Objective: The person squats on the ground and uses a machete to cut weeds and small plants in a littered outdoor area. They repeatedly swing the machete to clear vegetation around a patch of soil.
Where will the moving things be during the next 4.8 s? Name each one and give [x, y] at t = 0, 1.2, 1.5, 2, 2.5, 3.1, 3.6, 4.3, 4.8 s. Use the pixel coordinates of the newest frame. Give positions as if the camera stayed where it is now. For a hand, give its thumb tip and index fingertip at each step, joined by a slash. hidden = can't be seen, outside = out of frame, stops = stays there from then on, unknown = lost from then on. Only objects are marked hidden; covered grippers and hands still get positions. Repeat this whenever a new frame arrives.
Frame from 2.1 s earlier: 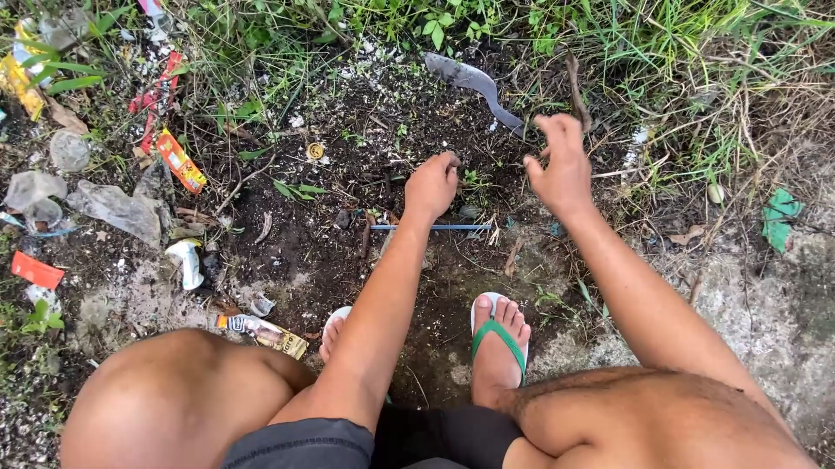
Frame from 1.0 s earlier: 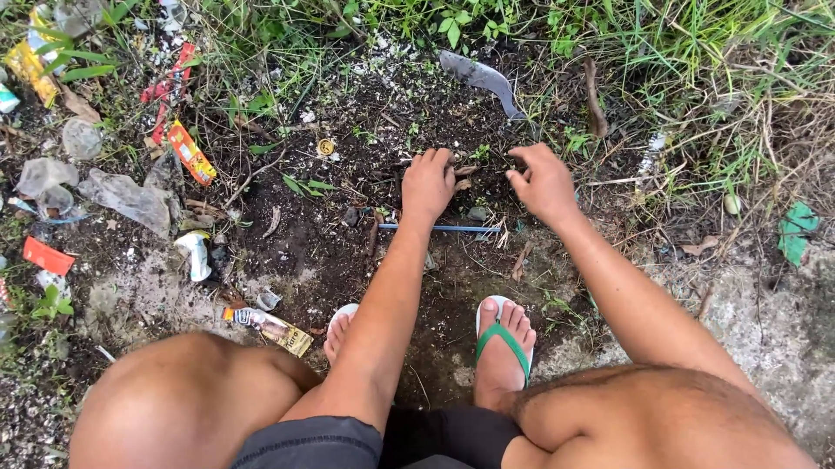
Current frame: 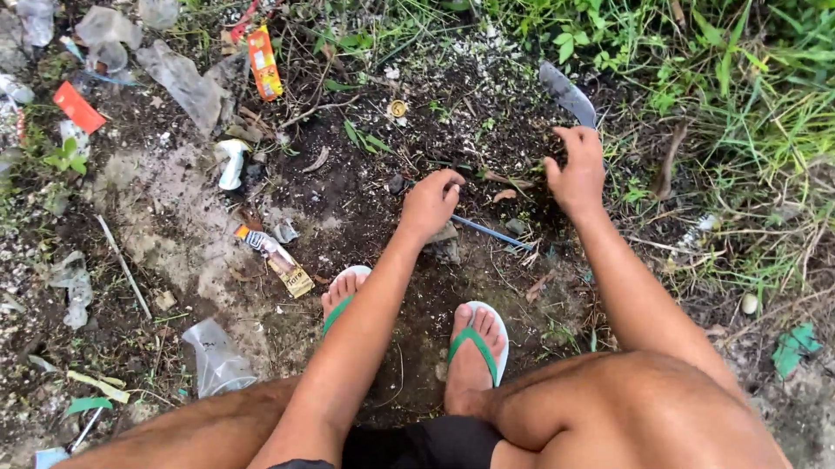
small brown twig: [506, 180] [534, 134] [537, 144] stops
left hand: [458, 189]/[465, 183] [469, 190]/[476, 187] [459, 187]/[465, 184] [441, 198]/[446, 194] [486, 190]/[492, 187] [491, 193]/[498, 191] [531, 202]/[536, 201] [544, 203]/[550, 202] [542, 208]/[547, 208]
right hand: [548, 158]/[556, 130] [533, 165]/[535, 147] [487, 188]/[488, 171] [507, 146]/[508, 139] [537, 189]/[549, 172] [590, 170]/[608, 142] [560, 201]/[560, 196] [580, 247]/[588, 225] [594, 231]/[607, 219]

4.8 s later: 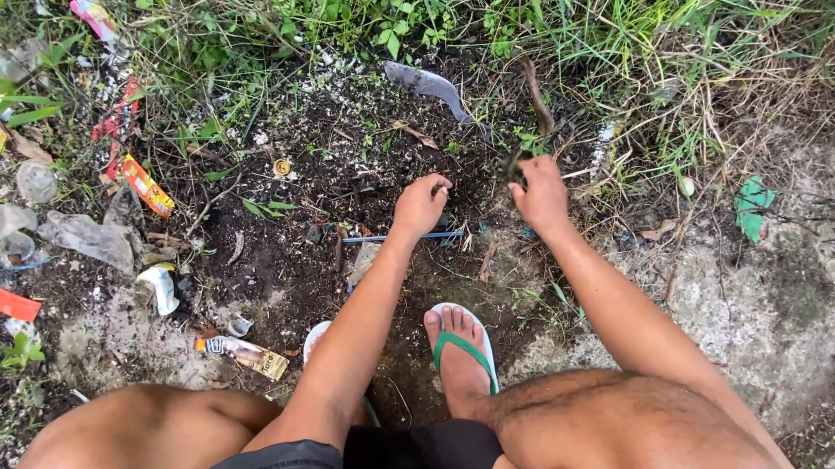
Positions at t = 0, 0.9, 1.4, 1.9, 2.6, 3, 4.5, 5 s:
left hand: [444, 192]/[451, 188] [442, 191]/[450, 174] [380, 198]/[383, 181] [306, 231]/[306, 214] [298, 125]/[298, 125] [294, 142]/[290, 149] [278, 159]/[290, 159] [242, 169]/[253, 172]
right hand: [510, 186]/[516, 169] [484, 232]/[487, 173] [458, 193]/[451, 188] [354, 123]/[353, 85] [401, 166]/[396, 143] [402, 183]/[395, 161] [321, 143]/[317, 126] [280, 88]/[275, 48]

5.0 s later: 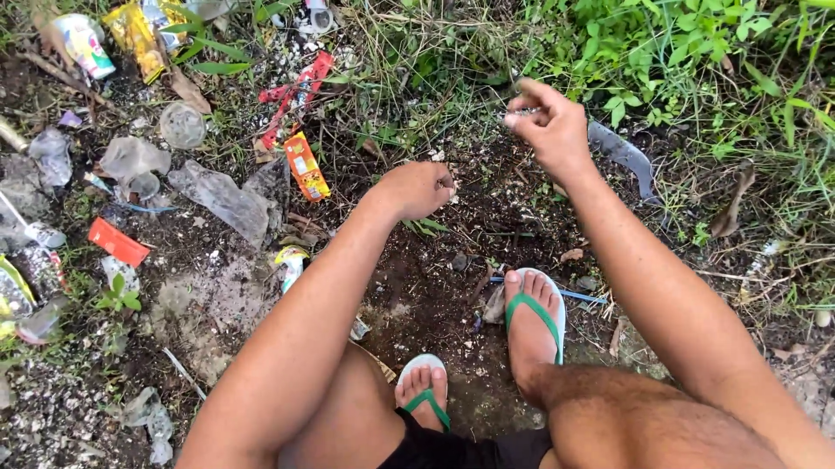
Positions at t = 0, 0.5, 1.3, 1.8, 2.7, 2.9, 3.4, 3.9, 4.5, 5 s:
small brown twig: [561, 190] [561, 190] [521, 123] [501, 115] [469, 104] stops
left hand: [453, 192]/[451, 193] [463, 201]/[462, 199] [461, 200]/[458, 197] [482, 209]/[477, 210] [463, 204]/[459, 203] [466, 204]/[461, 204] [477, 207]/[472, 205] [503, 221]/[500, 221] [478, 212]/[474, 211] [466, 221]/[465, 219]
right hand: [510, 121]/[520, 81] [484, 187]/[487, 163] [520, 133]/[519, 103] [538, 206]/[550, 169] [535, 190]/[536, 173] [533, 212]/[535, 191] [535, 143]/[542, 104] [551, 212]/[562, 200] [545, 150]/[553, 121] [543, 192]/[548, 179]

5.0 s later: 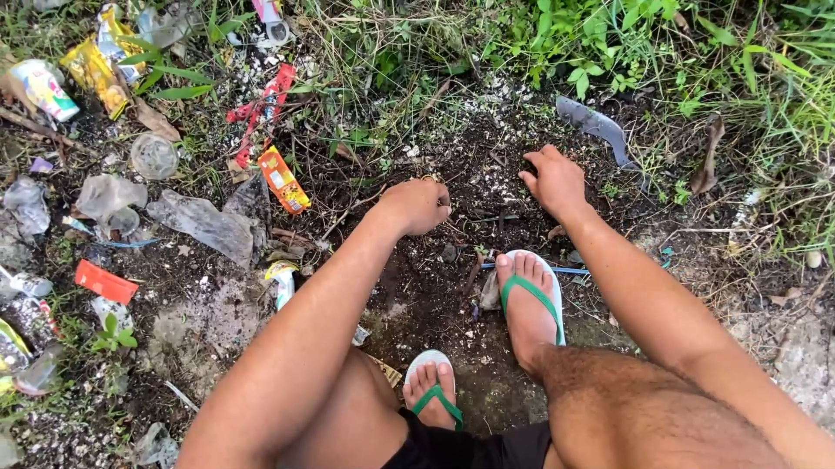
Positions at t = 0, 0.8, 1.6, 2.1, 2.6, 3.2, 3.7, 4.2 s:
small green weed sprig: hidden hidden hidden hidden [628, 197] [622, 178] [617, 140] hidden
left hand: [446, 214]/[446, 213] [487, 209]/[480, 205] [578, 207]/[557, 197] [590, 238]/[571, 229] [572, 224]/[557, 212] [578, 219]/[569, 207] [544, 214]/[531, 203] [567, 221]/[552, 210]
right hand: [521, 177]/[524, 163] [563, 166]/[562, 152] [572, 224]/[579, 198] [580, 199]/[580, 194] [631, 181]/[637, 157] [624, 182]/[624, 176] [624, 156]/[622, 138] [612, 173]/[610, 168]

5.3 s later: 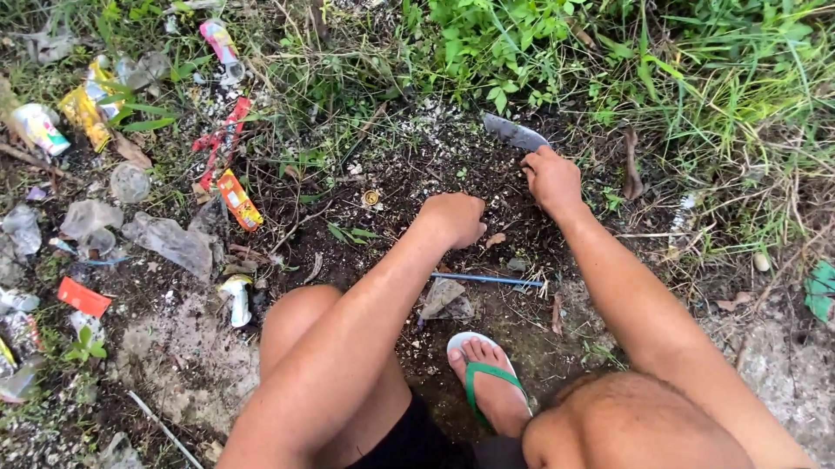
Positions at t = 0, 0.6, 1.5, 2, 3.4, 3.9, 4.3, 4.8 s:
left hand: [481, 229]/[473, 221] [484, 233]/[476, 225] [487, 233]/[477, 222] [504, 238]/[495, 224] [475, 224]/[463, 214] [481, 216]/[471, 203] [459, 212]/[446, 202] [384, 195]/[371, 194]
right hand: [524, 169]/[522, 165] [547, 193]/[546, 180] [532, 162]/[537, 131] [522, 262]/[519, 250] [502, 211]/[504, 209] [515, 201]/[514, 180] [510, 197]/[511, 196] [457, 168]/[456, 158]

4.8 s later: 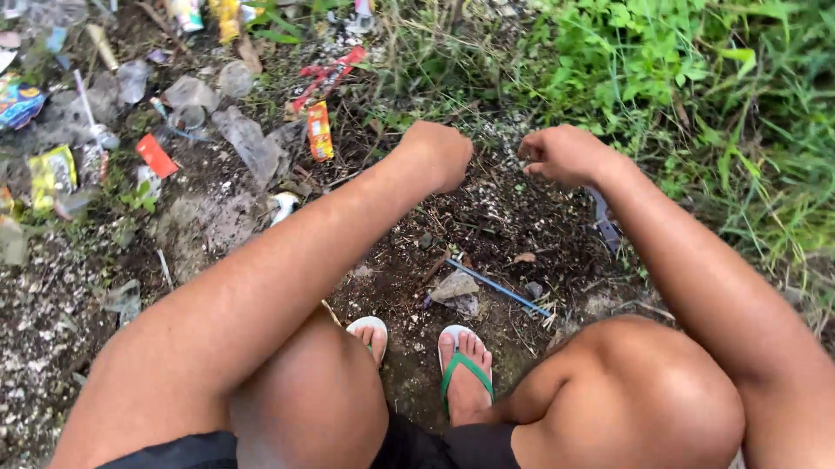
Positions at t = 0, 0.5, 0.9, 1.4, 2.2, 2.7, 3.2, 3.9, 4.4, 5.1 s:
left hand: [455, 168]/[443, 164] [369, 190]/[363, 185] [358, 226]/[359, 210] [411, 221]/[417, 201] [409, 221]/[413, 206] [407, 222]/[412, 210] [403, 222]/[408, 212] [405, 232]/[400, 222] [407, 226]/[398, 219] [381, 213]/[384, 196]
right hand: [528, 172]/[530, 164] [465, 215]/[467, 207] [445, 159]/[446, 154] [475, 228]/[478, 225] [496, 239]/[497, 235] [490, 243]/[491, 236] [480, 173]/[478, 167] [459, 231]/[460, 230] [466, 180]/[463, 180] [466, 195]/[462, 196]

